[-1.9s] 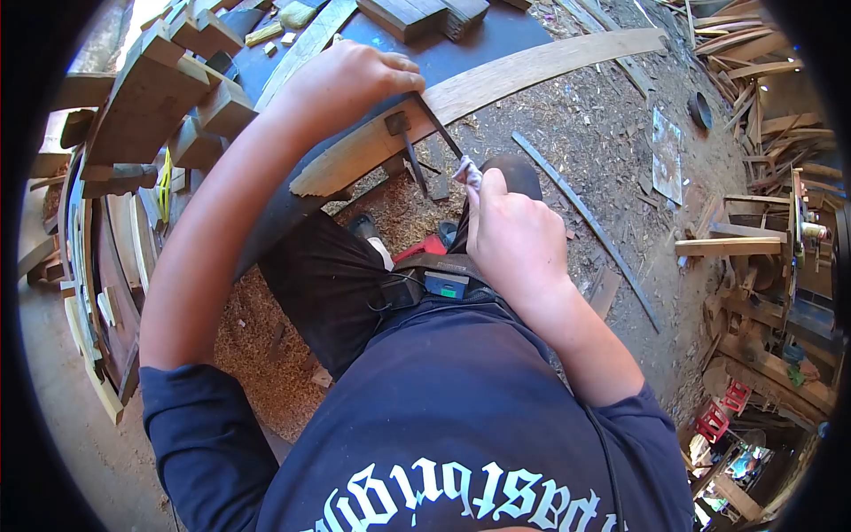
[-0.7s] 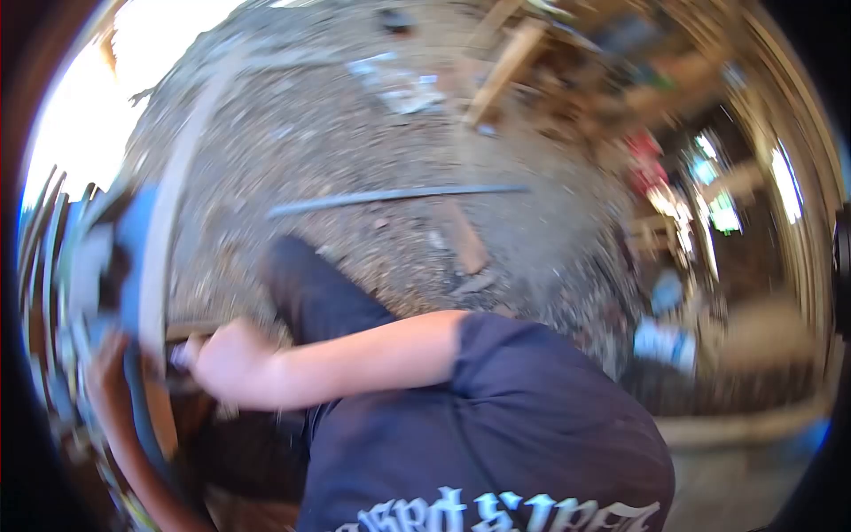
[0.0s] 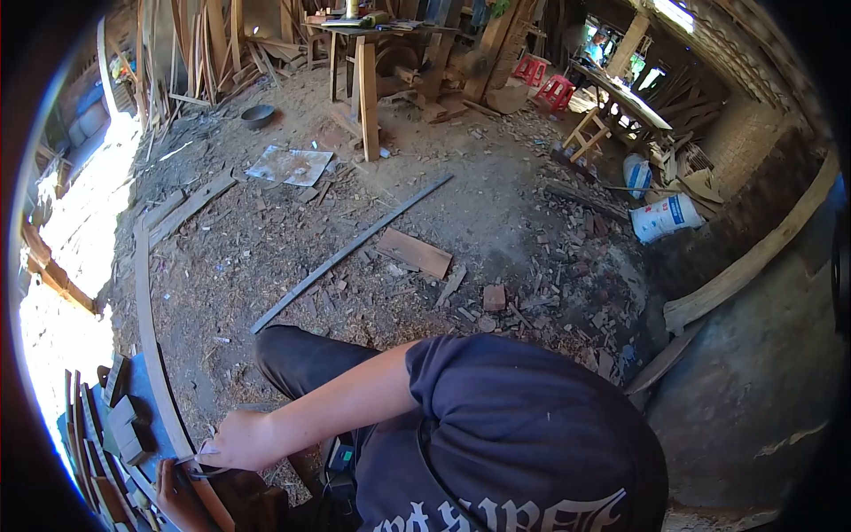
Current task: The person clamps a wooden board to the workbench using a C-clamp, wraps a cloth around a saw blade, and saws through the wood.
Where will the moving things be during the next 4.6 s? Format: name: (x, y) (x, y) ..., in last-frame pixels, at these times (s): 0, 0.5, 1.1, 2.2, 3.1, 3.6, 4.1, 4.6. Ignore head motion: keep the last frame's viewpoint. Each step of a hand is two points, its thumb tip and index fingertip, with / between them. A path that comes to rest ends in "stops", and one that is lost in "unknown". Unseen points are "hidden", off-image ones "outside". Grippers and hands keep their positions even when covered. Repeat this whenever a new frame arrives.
left hand: (176, 470)/(168, 462) (176, 471)/(175, 461) (178, 465)/(169, 454) (174, 460)/(168, 455) (178, 460)/(171, 451) (178, 465)/(172, 454) (177, 471)/(166, 459) (151, 474)/(142, 463)
right hand: (236, 460)/(205, 452) (238, 461)/(204, 448) (250, 455)/(218, 442) (250, 450)/(209, 438) (263, 447)/(210, 436) (262, 451)/(204, 440) (267, 449)/(213, 440) (261, 444)/(210, 441)

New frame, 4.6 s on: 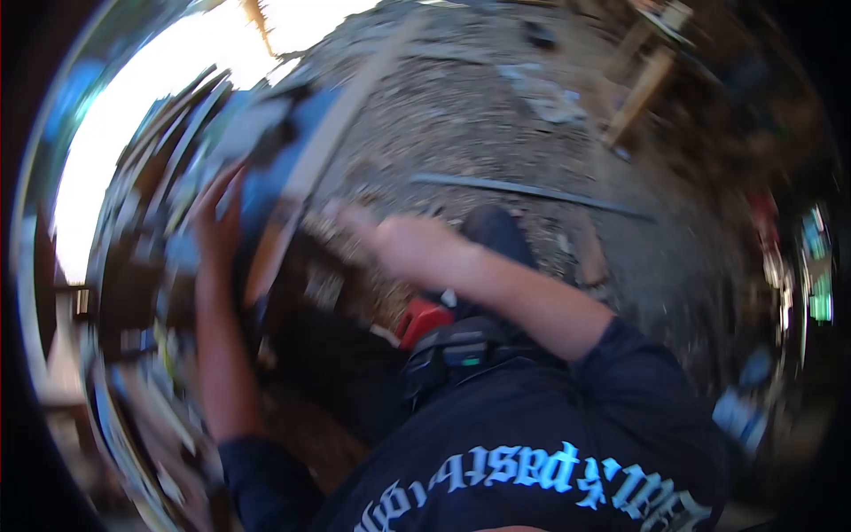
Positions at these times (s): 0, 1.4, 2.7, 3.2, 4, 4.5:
saw blade with cloth-wrapped handle: (326, 210) (323, 209) (322, 211) (310, 211) (308, 213) (317, 212)
left hand: (238, 178)/(239, 162) (195, 182)/(188, 165) (259, 191)/(262, 179) (250, 191)/(252, 178) (247, 196)/(249, 184) (256, 196)/(258, 186)
right hand: (395, 254)/(347, 205) (377, 251)/(347, 209) (389, 260)/(361, 211) (370, 262)/(349, 205) (385, 260)/(361, 213) (393, 257)/(366, 211)

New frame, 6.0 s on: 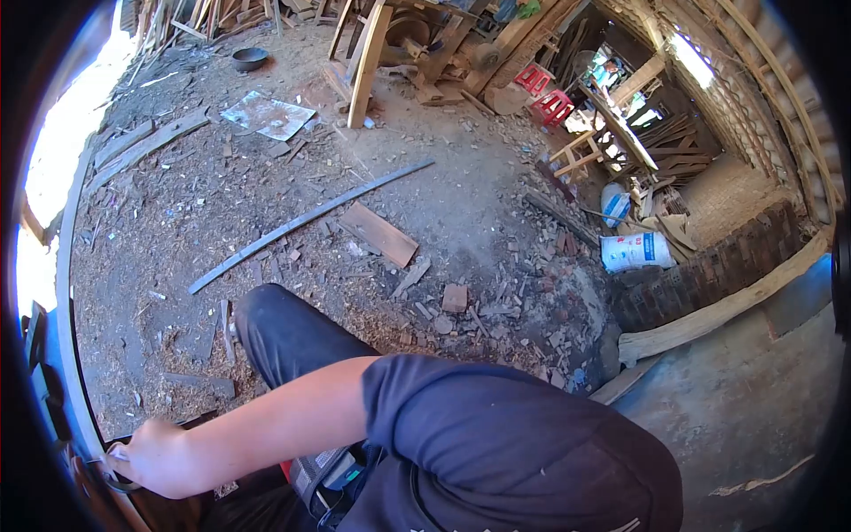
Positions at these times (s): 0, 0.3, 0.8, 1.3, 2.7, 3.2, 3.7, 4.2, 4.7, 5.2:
right hand: (146, 472)/(109, 448) (180, 474)/(132, 445) (177, 460)/(120, 438) (160, 456)/(112, 451) (139, 452)/(103, 450) (146, 452)/(109, 448) (168, 457)/(115, 447) (155, 459)/(109, 452) (158, 458)/(113, 448) (146, 461)/(140, 445)

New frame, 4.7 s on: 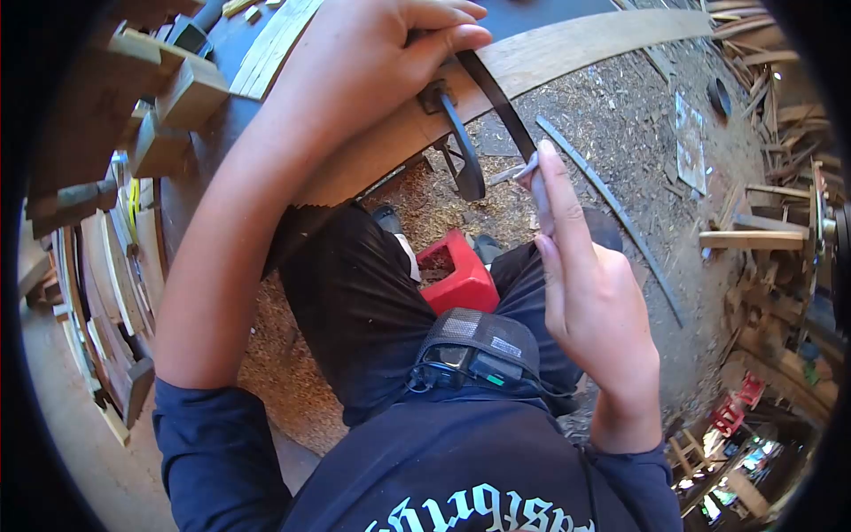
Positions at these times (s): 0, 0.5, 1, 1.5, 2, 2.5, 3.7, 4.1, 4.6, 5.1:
saw blade with cloth-wrapped handle: (519, 136) (506, 119) (487, 93) (505, 118) (528, 162) (517, 141) (526, 152) (542, 161) (518, 146) (490, 97)
left hand: (469, 37)/(486, 25) (447, 20)/(451, 15) (423, 8)/outside (443, 30)/(455, 29) (440, 65)/(471, 54) (432, 37)/(463, 33) (444, 61)/(466, 56) (472, 67)/(492, 58) (436, 51)/(463, 44) (416, 31)/(433, 26)
right hand: (546, 239)/(546, 149) (534, 215)/(551, 200) (530, 184)/(544, 174) (541, 212)/(554, 202) (550, 250)/(570, 228) (543, 228)/(556, 220) (555, 241)/(551, 210) (566, 243)/(579, 235) (553, 231)/(557, 216) (529, 186)/(540, 166)

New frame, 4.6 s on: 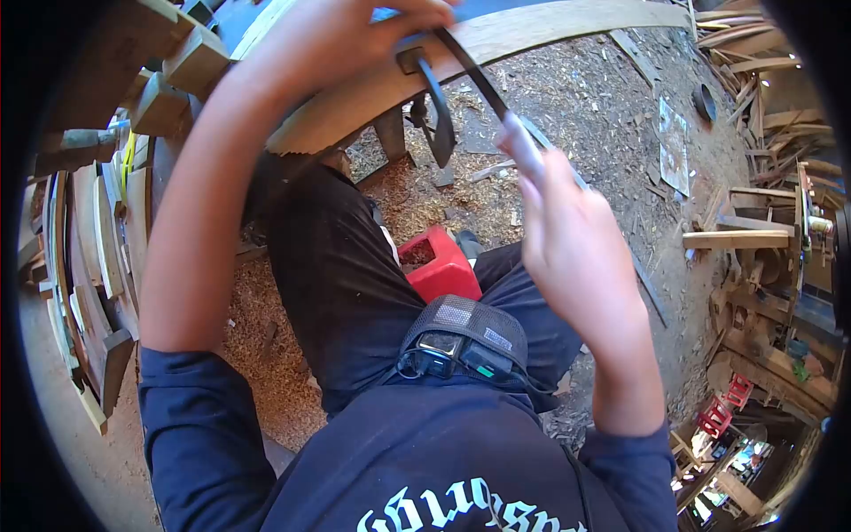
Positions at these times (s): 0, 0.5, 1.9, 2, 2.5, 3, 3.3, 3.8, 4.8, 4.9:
saw blade with cloth-wrapped handle: (495, 102) (470, 62) (470, 58) (474, 64) (586, 196) (570, 192) (569, 190) (560, 183) (583, 148) (568, 64)
metal C-clamp: (439, 109) (439, 109) (439, 109) (439, 109) (439, 109) (374, 140) (365, 143) (366, 143) (441, 117) (446, 117)
left hand: (423, 21)/(447, 17) (407, 6)/(422, 3) outside outside (408, 105)/(419, 129) (430, 137)/(431, 106) (433, 137)/(431, 125) (446, 142)/(445, 135) (421, 123)/(456, 114) (429, 131)/(462, 127)
right hand: (531, 185)/(535, 172) (506, 143)/(517, 126) (509, 136)/(523, 140) (507, 146)/(514, 141) (593, 215)/(597, 216) (585, 212)/(591, 217) (585, 212)/(592, 219) (579, 206)/(586, 211) (481, 134)/(479, 96) (461, 126)/(457, 92)

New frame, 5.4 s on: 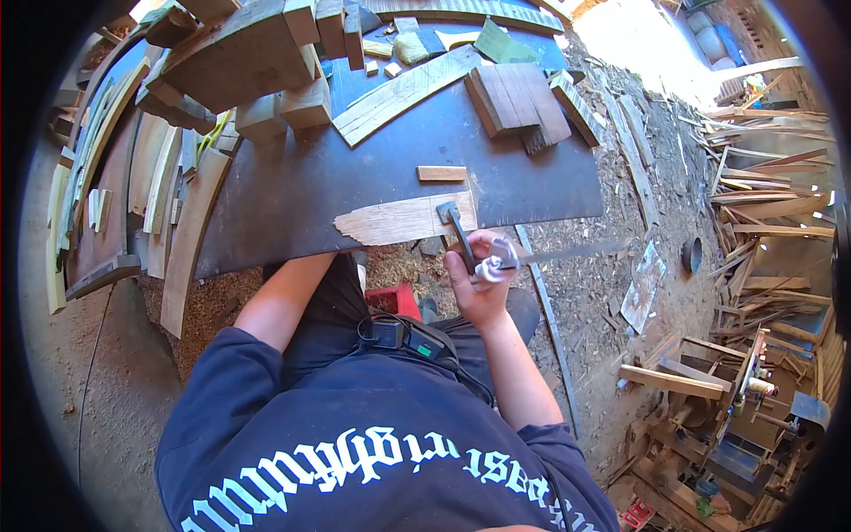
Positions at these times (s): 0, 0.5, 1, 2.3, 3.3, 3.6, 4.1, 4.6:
saw blade with cloth-wrapped handle: (529, 259) (507, 261) (511, 267) (534, 239) (422, 266) (426, 258) (524, 284) (456, 226)
metal C-clamp: (461, 239) (466, 232) (474, 245) (477, 237) (431, 260) (439, 253) (459, 288) (459, 288)
wooden board with jagged end: (406, 219) (406, 219) (424, 214) (414, 217) (430, 216) (441, 218) stops
left hand: (394, 220)/(403, 227) (433, 296)/(439, 271) (429, 248)/(443, 198) (402, 249)/(386, 212) (403, 244)/(402, 207) (405, 249)/(426, 216) (445, 292)/(440, 224) (436, 277)/(439, 217)
right hand: (447, 255)/(465, 243) (460, 242)/(463, 248) (464, 254)/(475, 253) (476, 233)/(474, 248) (404, 269)/(418, 258) (405, 271)/(424, 259) (480, 275)/(475, 252) (424, 230)/(412, 210)

